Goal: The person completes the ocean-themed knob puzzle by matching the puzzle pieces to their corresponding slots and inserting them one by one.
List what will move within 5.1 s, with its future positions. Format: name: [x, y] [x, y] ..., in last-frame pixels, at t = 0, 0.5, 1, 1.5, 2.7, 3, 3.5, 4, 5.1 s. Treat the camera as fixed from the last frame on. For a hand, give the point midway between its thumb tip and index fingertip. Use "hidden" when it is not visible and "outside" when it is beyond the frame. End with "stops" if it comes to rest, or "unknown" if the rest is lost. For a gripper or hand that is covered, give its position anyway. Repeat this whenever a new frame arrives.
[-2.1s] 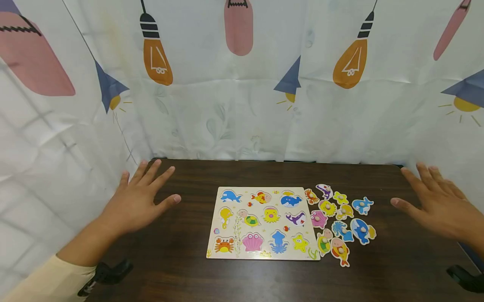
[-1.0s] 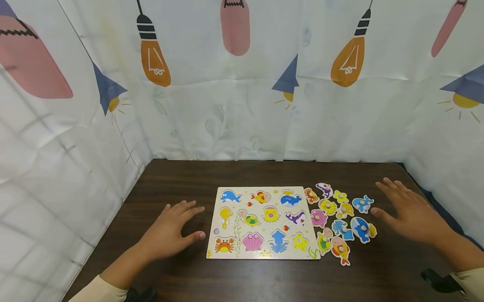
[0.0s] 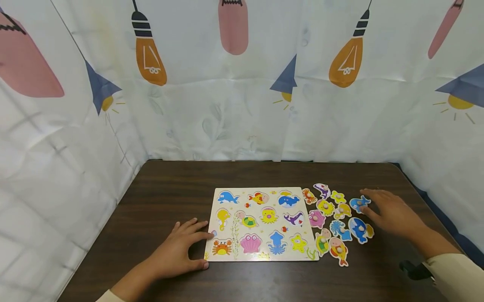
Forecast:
light blue dolphin puzzle piece: [359, 205] [358, 205] [359, 205] [359, 202] [324, 196] [316, 194] [305, 193] [295, 193] [277, 192]
right hand: [357, 203] [356, 206] [355, 208] [357, 208] [323, 203] [315, 202] [303, 199] [292, 198] [271, 196]

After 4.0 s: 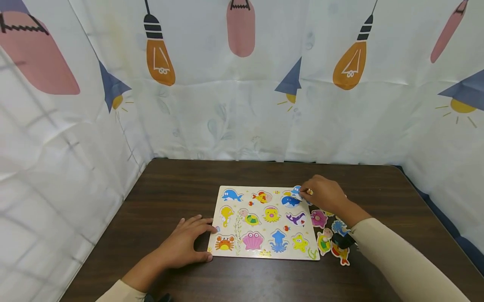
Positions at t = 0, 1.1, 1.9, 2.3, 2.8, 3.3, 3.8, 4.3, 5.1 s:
light blue dolphin puzzle piece: [298, 192] [280, 191] [267, 191] [262, 191] [255, 193] [250, 194] [243, 195] [237, 195] [229, 195]
right hand: [294, 198] [274, 195] [262, 195] [256, 196] [250, 197] [244, 198] [237, 198] [231, 198] [224, 198]

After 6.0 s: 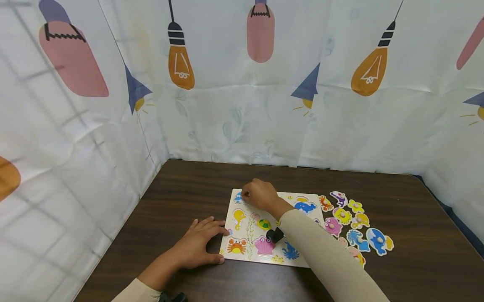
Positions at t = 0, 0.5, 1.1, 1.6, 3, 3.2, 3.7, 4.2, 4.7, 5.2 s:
red and yellow fish puzzle piece: [358, 257] [358, 257] [358, 257] [358, 257] [358, 257] [358, 257] [356, 260] [355, 256] [351, 246] [348, 243]
right hand: [234, 199] [244, 200] [265, 204] [286, 208] [336, 241] [341, 249] [347, 264] [350, 262] [346, 251] [346, 249]

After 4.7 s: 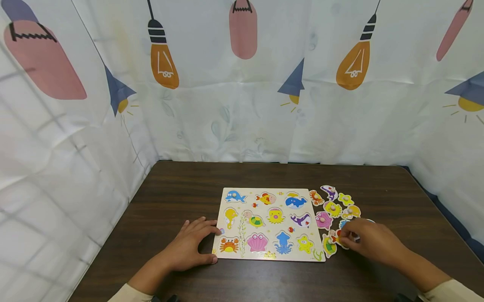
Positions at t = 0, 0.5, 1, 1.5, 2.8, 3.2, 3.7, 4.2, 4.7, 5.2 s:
red and yellow fish puzzle piece: [340, 240] [337, 237] [335, 233] [323, 218] [295, 201] [289, 200] [282, 199] [276, 199] [270, 199] [266, 199]
right hand: [336, 244] [336, 243] [333, 239] [319, 224] [290, 206] [284, 204] [276, 202] [271, 202] [265, 201] [261, 201]

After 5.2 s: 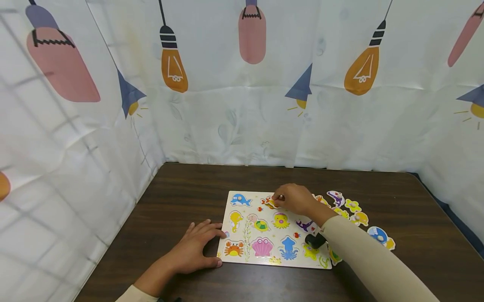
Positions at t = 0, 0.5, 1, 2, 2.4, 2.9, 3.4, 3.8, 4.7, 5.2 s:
right hand: [266, 204] [263, 204] [262, 206] [286, 209] [298, 210] [317, 214] [336, 218] [353, 225] [374, 238] [377, 237]

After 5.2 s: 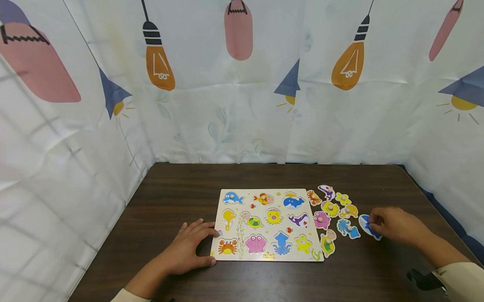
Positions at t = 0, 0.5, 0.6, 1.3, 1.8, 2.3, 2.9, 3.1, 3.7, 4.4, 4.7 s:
blue whale puzzle piece with yellow spout: [370, 226] [368, 215] [367, 214] [341, 207] [327, 205] [318, 203] [308, 202] [305, 202] [297, 202] [291, 202] [291, 201]
right hand: [366, 229] [367, 220] [366, 218] [340, 210] [324, 209] [315, 207] [306, 206] [303, 205] [294, 204] [287, 204] [286, 205]

